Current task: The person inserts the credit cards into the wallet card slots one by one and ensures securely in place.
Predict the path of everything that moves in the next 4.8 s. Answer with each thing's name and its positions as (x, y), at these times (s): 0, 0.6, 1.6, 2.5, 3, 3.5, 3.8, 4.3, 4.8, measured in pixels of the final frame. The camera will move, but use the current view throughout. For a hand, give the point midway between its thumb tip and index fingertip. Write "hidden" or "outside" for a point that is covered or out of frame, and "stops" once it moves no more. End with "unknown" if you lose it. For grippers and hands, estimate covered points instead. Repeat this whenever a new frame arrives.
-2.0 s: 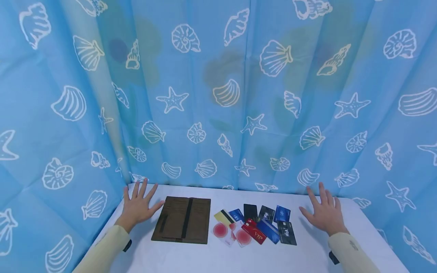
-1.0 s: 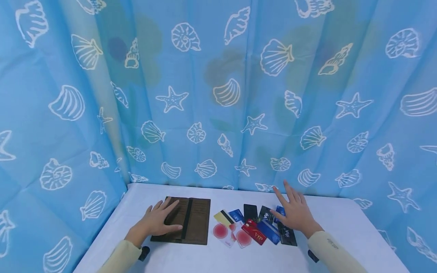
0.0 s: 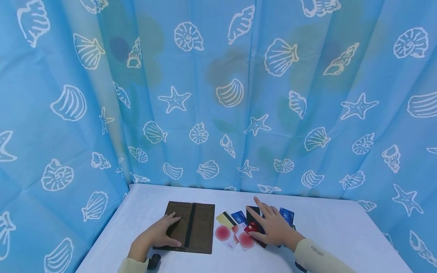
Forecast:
glossy blue card: (271, 234) (271, 234) (269, 232) (264, 231) (251, 218) (234, 210) (225, 208) (217, 207) (204, 208)
right hand: (249, 217) (257, 219) (267, 224) (262, 218) (252, 205) (236, 196) (228, 195) (221, 195) (211, 195)

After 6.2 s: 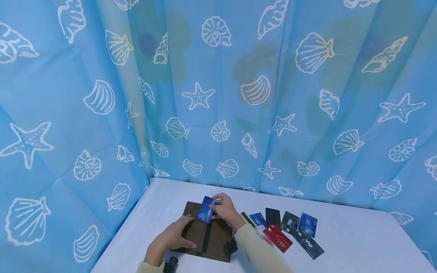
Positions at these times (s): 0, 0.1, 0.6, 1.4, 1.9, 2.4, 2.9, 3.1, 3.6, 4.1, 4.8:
glossy blue card: (206, 210) (205, 210) (202, 210) (201, 213) (200, 216) (199, 218) (198, 219) (197, 220) (196, 221) (195, 221) hidden
right hand: (214, 199) (213, 199) (211, 199) (209, 205) (208, 210) (206, 213) (206, 216) (206, 216) (203, 219) stops

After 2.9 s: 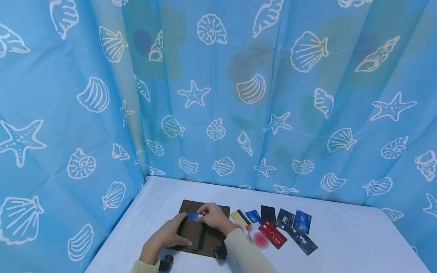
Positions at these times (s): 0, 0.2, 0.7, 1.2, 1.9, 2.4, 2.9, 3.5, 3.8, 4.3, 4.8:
right hand: (202, 214) (202, 214) (199, 217) (198, 218) (198, 219) (199, 222) (199, 221) (225, 213) (248, 214) (265, 215) (271, 216)

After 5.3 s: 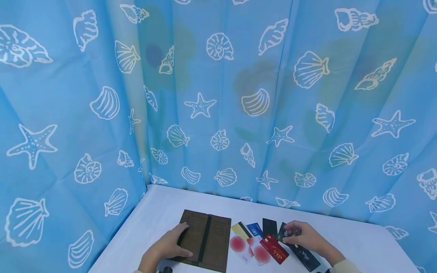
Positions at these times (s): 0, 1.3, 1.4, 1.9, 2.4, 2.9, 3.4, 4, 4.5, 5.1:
right hand: (283, 229) (299, 239) (299, 238) (299, 238) (298, 239) (295, 242) (295, 246) (295, 248) (294, 245) (296, 239)

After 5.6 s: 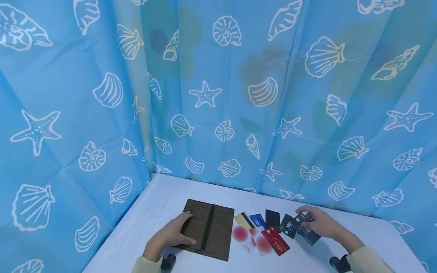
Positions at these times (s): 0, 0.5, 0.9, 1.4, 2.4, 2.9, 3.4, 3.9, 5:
black VIP card: (307, 228) (287, 218) (275, 209) (258, 199) (234, 195) (228, 200) (218, 201) (208, 205) (203, 210)
right hand: (298, 215) (280, 207) (270, 197) (257, 188) (238, 185) (235, 189) (226, 192) (215, 196) (208, 202)

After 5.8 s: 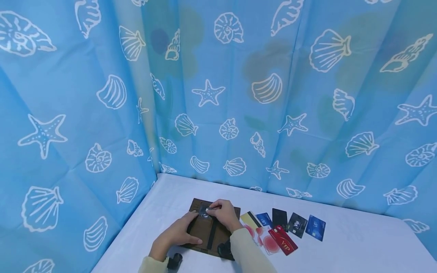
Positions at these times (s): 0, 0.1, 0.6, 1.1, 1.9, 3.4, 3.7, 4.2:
right hand: (212, 206) (212, 207) (211, 209) (209, 210) (209, 212) (206, 214) (207, 212) (215, 209)

